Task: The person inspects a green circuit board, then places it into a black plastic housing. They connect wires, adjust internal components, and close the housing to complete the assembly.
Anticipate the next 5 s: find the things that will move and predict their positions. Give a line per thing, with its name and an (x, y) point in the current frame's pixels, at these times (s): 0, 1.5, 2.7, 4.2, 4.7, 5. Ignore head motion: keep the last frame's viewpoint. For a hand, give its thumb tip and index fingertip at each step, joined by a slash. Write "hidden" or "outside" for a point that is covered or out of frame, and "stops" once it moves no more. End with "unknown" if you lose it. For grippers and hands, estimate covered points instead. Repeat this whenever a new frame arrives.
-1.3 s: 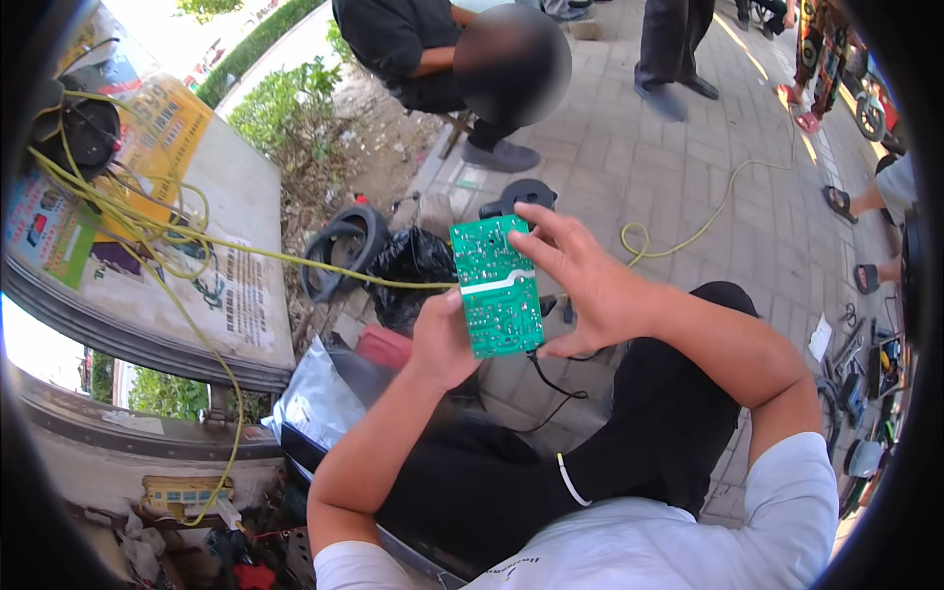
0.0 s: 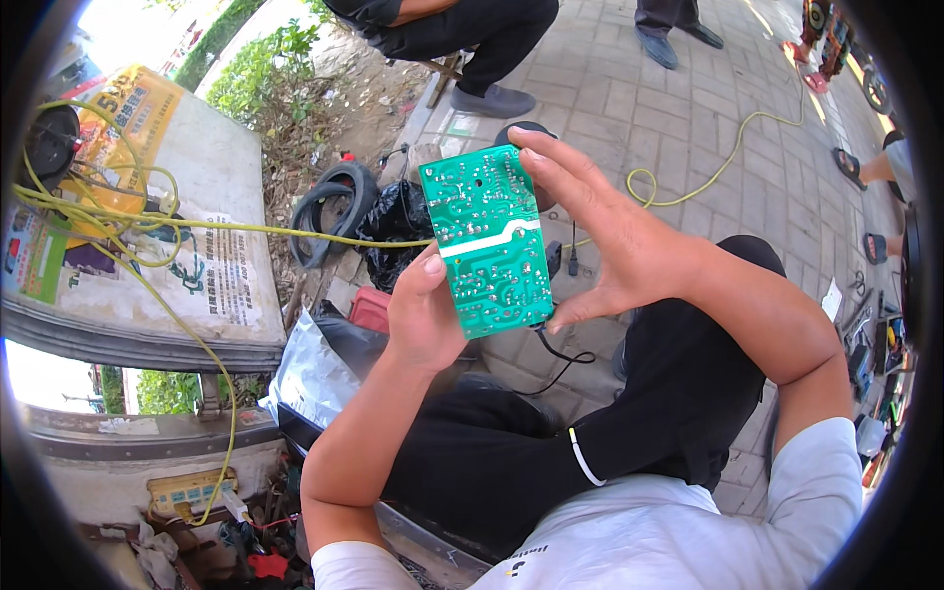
green circuit board with attached wires: (487, 240) (489, 258) (480, 253) (480, 241) (468, 231) (469, 224)
left hand: (429, 257)/(484, 222) (436, 287)/(492, 231) (416, 271)/(480, 226) (418, 253)/(479, 218) (405, 249)/(466, 212) (426, 241)/(472, 201)
right hand: (561, 324)/(522, 151) (566, 336)/(527, 169) (557, 332)/(529, 136) (554, 320)/(524, 141) (548, 306)/(521, 162) (531, 315)/(513, 205)

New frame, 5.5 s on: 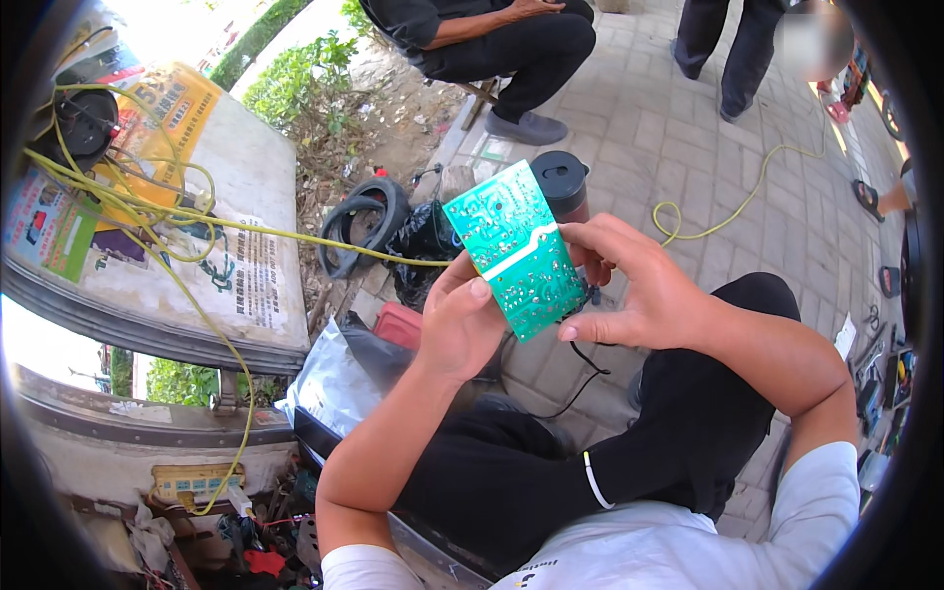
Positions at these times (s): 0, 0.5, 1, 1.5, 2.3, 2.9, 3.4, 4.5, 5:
green circuit board with attached wires: (516, 252) (516, 249) (519, 247) (580, 271) (645, 296) (635, 374) (638, 357) (621, 372) (658, 336)
left hand: (482, 279)/(519, 233) (491, 285)/(512, 233) (492, 288)/(504, 232) (569, 341)/(526, 271) (574, 341)/(575, 310) (579, 270)/(578, 263) (561, 306)/(575, 286) (585, 342)/(589, 316) (581, 343)/(606, 315)
right hand: (565, 342)/(555, 233) (563, 339)/(554, 231) (559, 337)/(557, 226) (590, 341)/(560, 225) (701, 282)/(586, 256) (701, 333)/(575, 402) (701, 299)/(580, 350) (658, 359)/(557, 357) (732, 284)/(601, 333)

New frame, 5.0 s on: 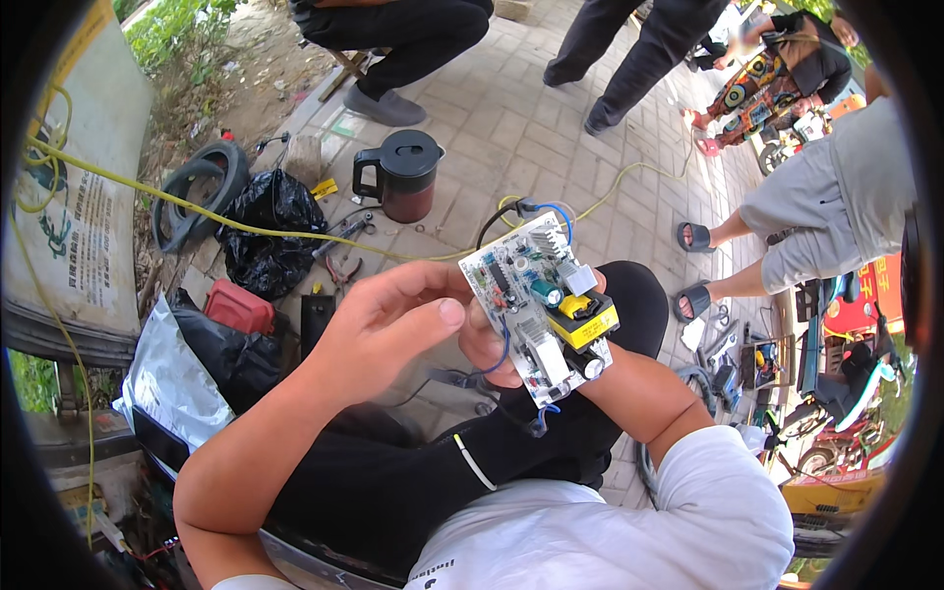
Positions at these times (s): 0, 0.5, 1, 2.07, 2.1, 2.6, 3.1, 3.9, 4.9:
green circuit board with attached wires: (537, 308) (541, 303) (526, 289) (519, 287) (516, 288) (515, 295) (505, 285) (477, 280) (438, 265)
left hand: (455, 315)/(476, 287) (476, 356)/(477, 277) (477, 358)/(459, 247) (481, 340)/(479, 266) (480, 341)/(477, 267) (474, 345)/(471, 287) (462, 330)/(453, 267) (442, 287)/(423, 268) (386, 246)/(404, 233)
right hand: (611, 262)/(475, 304) (605, 251)/(471, 290) (575, 226)/(451, 264) (567, 228)/(454, 250) (565, 228)/(454, 248) (559, 244)/(452, 254) (553, 256)/(450, 247) (501, 279)/(451, 241) (527, 238)/(451, 242)

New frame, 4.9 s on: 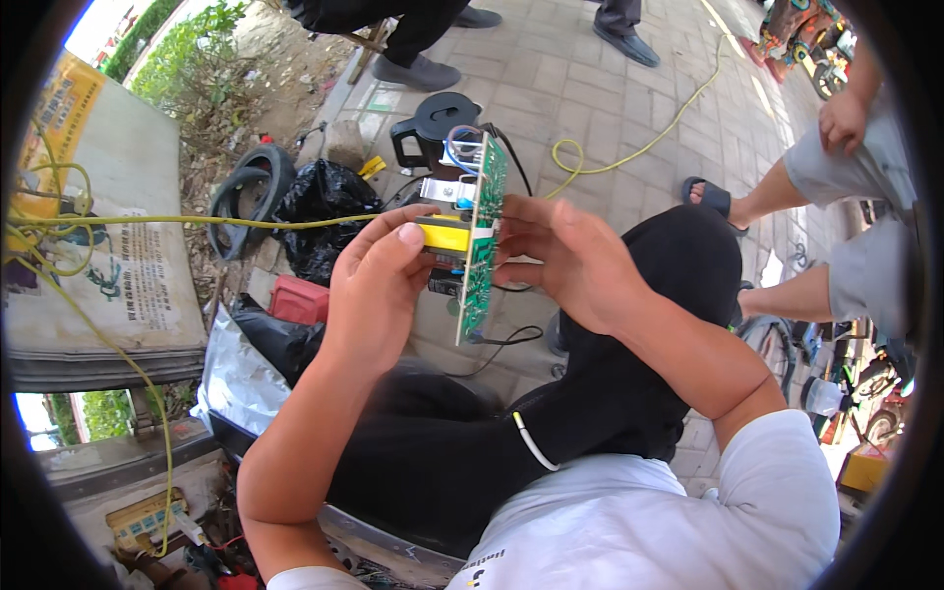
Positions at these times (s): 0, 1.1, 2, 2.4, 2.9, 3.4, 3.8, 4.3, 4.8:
left hand: (410, 227)/(434, 207) (383, 223)/(436, 205) (386, 222)/(438, 207) (390, 222)/(440, 206) (385, 221)/(437, 206) (381, 223)/(431, 205) (404, 243)/(440, 213) stops
right hand: (563, 195)/(488, 207) (635, 187)/(519, 196) (637, 181)/(518, 196) (636, 180)/(518, 193) (632, 174)/(515, 189) (638, 172)/(511, 188) (638, 202)/(516, 195) (638, 225)/(516, 201) (636, 225)/(519, 201)

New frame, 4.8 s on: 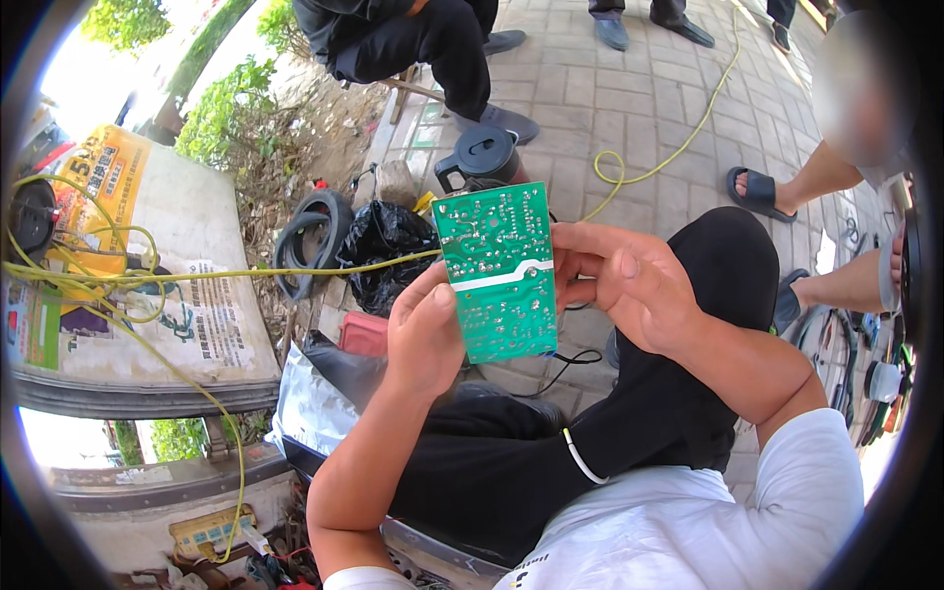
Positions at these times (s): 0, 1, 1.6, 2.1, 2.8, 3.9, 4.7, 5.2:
right hand: (628, 253)/(535, 239) (635, 248)/(534, 233) (632, 240)/(534, 230) (628, 230)/(536, 228) (627, 222)/(536, 230) (625, 232)/(531, 233) (629, 247)/(528, 239) (628, 249)/(530, 238)

